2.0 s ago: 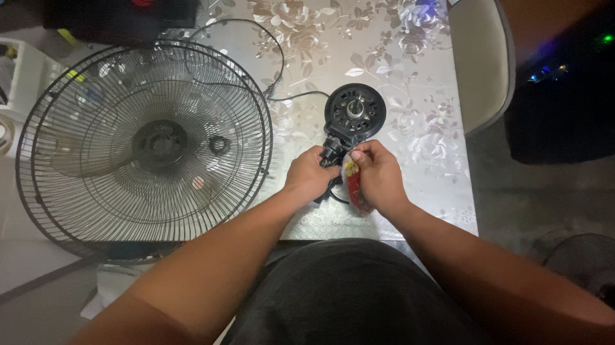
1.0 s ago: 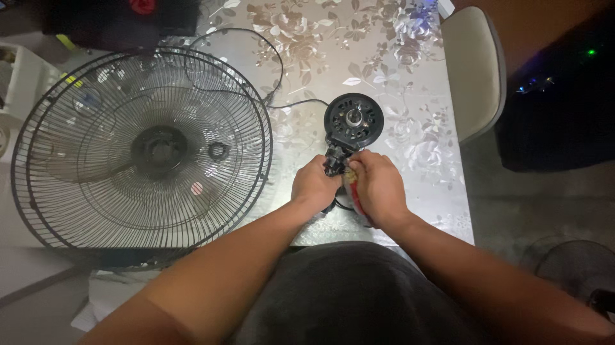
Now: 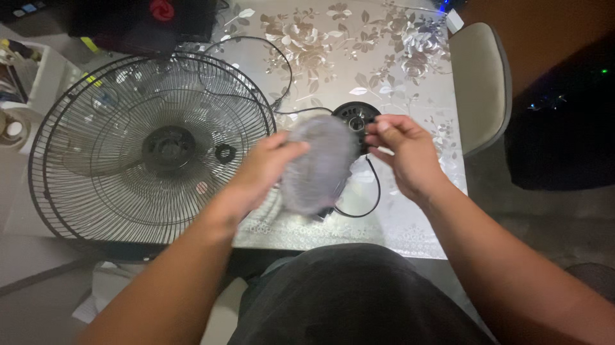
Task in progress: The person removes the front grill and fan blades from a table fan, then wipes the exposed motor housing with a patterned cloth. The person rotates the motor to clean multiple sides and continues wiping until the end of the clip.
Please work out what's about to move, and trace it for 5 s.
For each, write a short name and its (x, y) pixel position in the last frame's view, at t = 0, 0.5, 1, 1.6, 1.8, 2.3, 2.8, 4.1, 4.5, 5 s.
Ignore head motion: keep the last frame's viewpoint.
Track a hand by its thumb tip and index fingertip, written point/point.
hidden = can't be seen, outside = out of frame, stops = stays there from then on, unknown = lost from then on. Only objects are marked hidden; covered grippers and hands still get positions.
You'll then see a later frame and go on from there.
red floral and grey cloth: (318, 165) (302, 143) (293, 176) (307, 185) (314, 182) (313, 175) (323, 155) (334, 163) (324, 160) (409, 175)
left hand: (303, 147)/(309, 146) (305, 150)/(301, 129) (314, 160)/(310, 170) (323, 173)/(315, 168) (318, 174)/(322, 169) (317, 158)/(323, 153) (332, 152)/(328, 148) (344, 163)/(340, 161) (317, 121)/(326, 122) (336, 162)/(317, 147)
right hand: (384, 127)/(378, 123) (362, 145)/(373, 115) (360, 146)/(369, 115) (360, 144)/(368, 113) (361, 147)/(369, 118) (361, 147)/(369, 117) (362, 146)/(371, 116) (365, 150)/(372, 122) (363, 150)/(361, 123) (436, 168)/(425, 166)

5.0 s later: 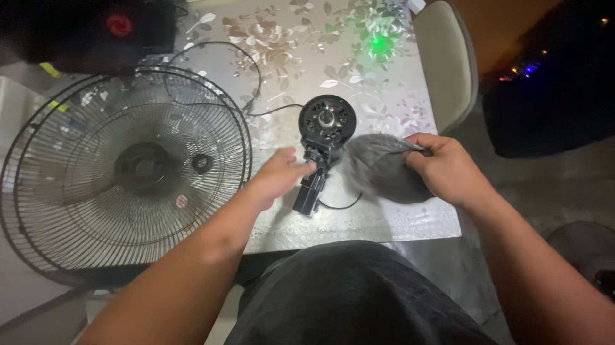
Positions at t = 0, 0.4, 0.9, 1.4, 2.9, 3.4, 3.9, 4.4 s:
red floral and grey cloth: (384, 168) (374, 188) (349, 170) (333, 185) (345, 180) (336, 200) stops
left hand: (313, 163)/(293, 150) (323, 171)/(318, 170) (324, 173)/(315, 169) (325, 176)/(313, 171) (322, 185)/(320, 169) (330, 187)/(323, 172) stops
right hand: (408, 158)/(399, 157) (365, 170)/(351, 160) (348, 156)/(349, 150) (323, 159)/(329, 152) (340, 181)/(335, 169) (338, 168)/(345, 165) stops

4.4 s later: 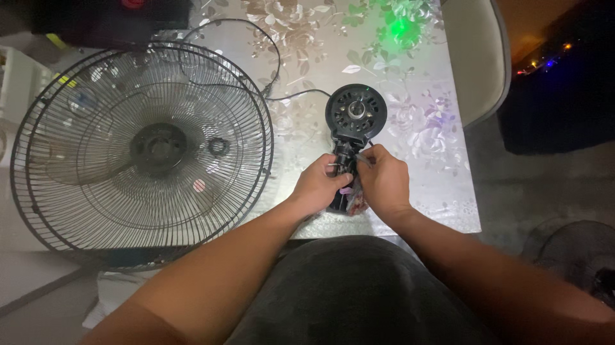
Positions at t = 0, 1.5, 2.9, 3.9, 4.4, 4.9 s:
black fan motor housing: (355, 120) (354, 115) (362, 125) (354, 125) (351, 140) (345, 149)
red floral and grey cloth: (357, 190) (419, 157) (386, 190) (394, 132) (421, 106) (366, 134)
left hand: (350, 177)/(344, 163) (354, 148)/(355, 147) (342, 143)/(358, 151) (338, 145)/(349, 153) (327, 174)/(332, 172) (335, 162)/(311, 124)
right hand: (362, 162)/(365, 159) (441, 131)/(439, 126) (372, 154)/(370, 165) (409, 91)/(405, 91) (443, 67)/(443, 66) (335, 147)/(335, 117)

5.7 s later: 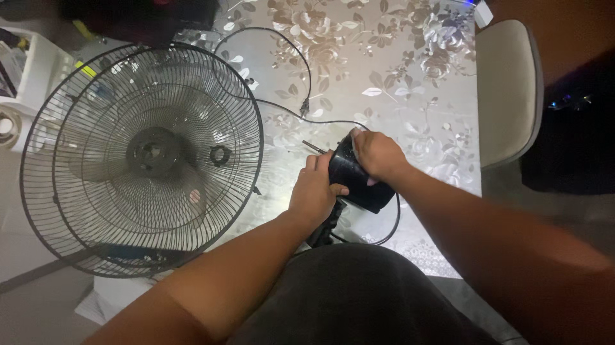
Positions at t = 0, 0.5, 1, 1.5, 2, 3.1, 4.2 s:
black fan motor housing: (359, 176) (357, 175) (359, 176) (357, 173) (361, 179) (388, 163) (382, 167)
red floral and grey cloth: (365, 158) (378, 161) (360, 158) (396, 173) (392, 192) (426, 180) (437, 178)
left hand: (347, 191)/(330, 152) (347, 193)/(331, 151) (347, 192)/(329, 152) (348, 189)/(330, 149) (353, 152)/(335, 147) (384, 151)/(363, 126) (366, 149)/(356, 123)
right hand: (356, 130)/(357, 152) (347, 180)/(346, 156) (358, 134)/(356, 150) (369, 185)/(371, 158) (397, 174)/(395, 164) (420, 168)/(423, 138) (426, 166)/(441, 128)

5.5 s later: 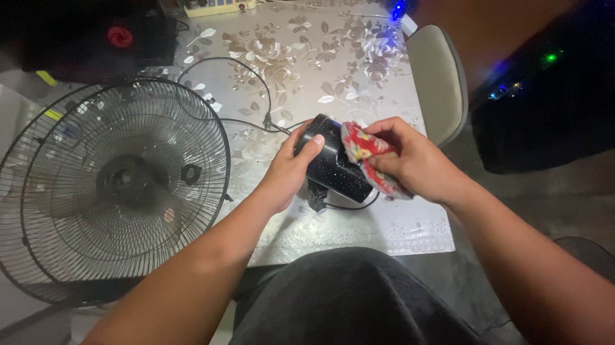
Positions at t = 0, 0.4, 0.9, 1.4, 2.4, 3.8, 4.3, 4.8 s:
black fan motor housing: (335, 162) (342, 164) (340, 168) (337, 169) (343, 175) (334, 175) (303, 199) (306, 202)
red floral and grey cloth: (372, 158) (389, 164) (379, 164) (353, 157) (349, 155) (369, 161) (322, 196) (339, 202)
left hand: (319, 139)/(320, 123) (324, 143)/(322, 125) (327, 149)/(321, 127) (324, 146)/(323, 126) (329, 153)/(321, 129) (313, 148)/(299, 135) (305, 183)/(293, 161) (333, 198)/(288, 162)
right hand: (372, 159)/(367, 132) (387, 146)/(380, 150) (355, 152)/(361, 140) (347, 157)/(356, 152) (342, 138)/(336, 144) (355, 134)/(348, 137) (324, 168)/(323, 169) (349, 182)/(329, 191)

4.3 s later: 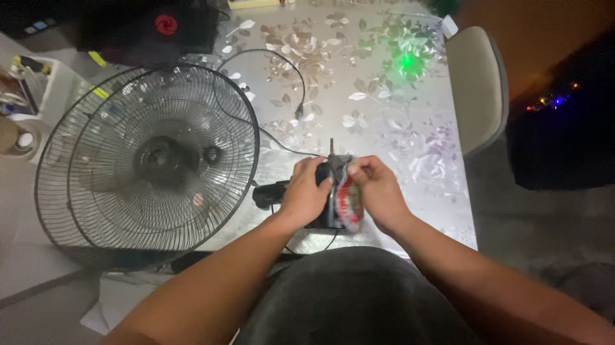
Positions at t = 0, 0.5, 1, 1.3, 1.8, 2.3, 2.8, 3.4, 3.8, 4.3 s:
black fan motor housing: (327, 196) (329, 199) (331, 197) (353, 187) (348, 160) (332, 159) (340, 155) (346, 151) (349, 147) (338, 150)
red floral and grey cloth: (346, 195) (361, 202) (366, 200) (397, 187) (388, 165) (351, 131) (354, 126) (377, 137) (373, 142) (361, 148)
left hand: (330, 180)/(320, 157) (356, 197)/(314, 158) (353, 201)/(320, 161) (365, 184)/(329, 147) (338, 142)/(325, 123) (328, 132)/(312, 129) (335, 123)/(316, 124) (347, 120)/(322, 120) (357, 113)/(325, 117) (339, 121)/(318, 123)
right hand: (351, 167)/(349, 167) (374, 183)/(353, 190) (380, 185)/(358, 189) (414, 174)/(388, 174) (399, 152)/(390, 159) (355, 145)/(352, 122) (350, 140)/(349, 111) (366, 141)/(374, 117) (365, 164)/(374, 144) (364, 165)/(360, 141)

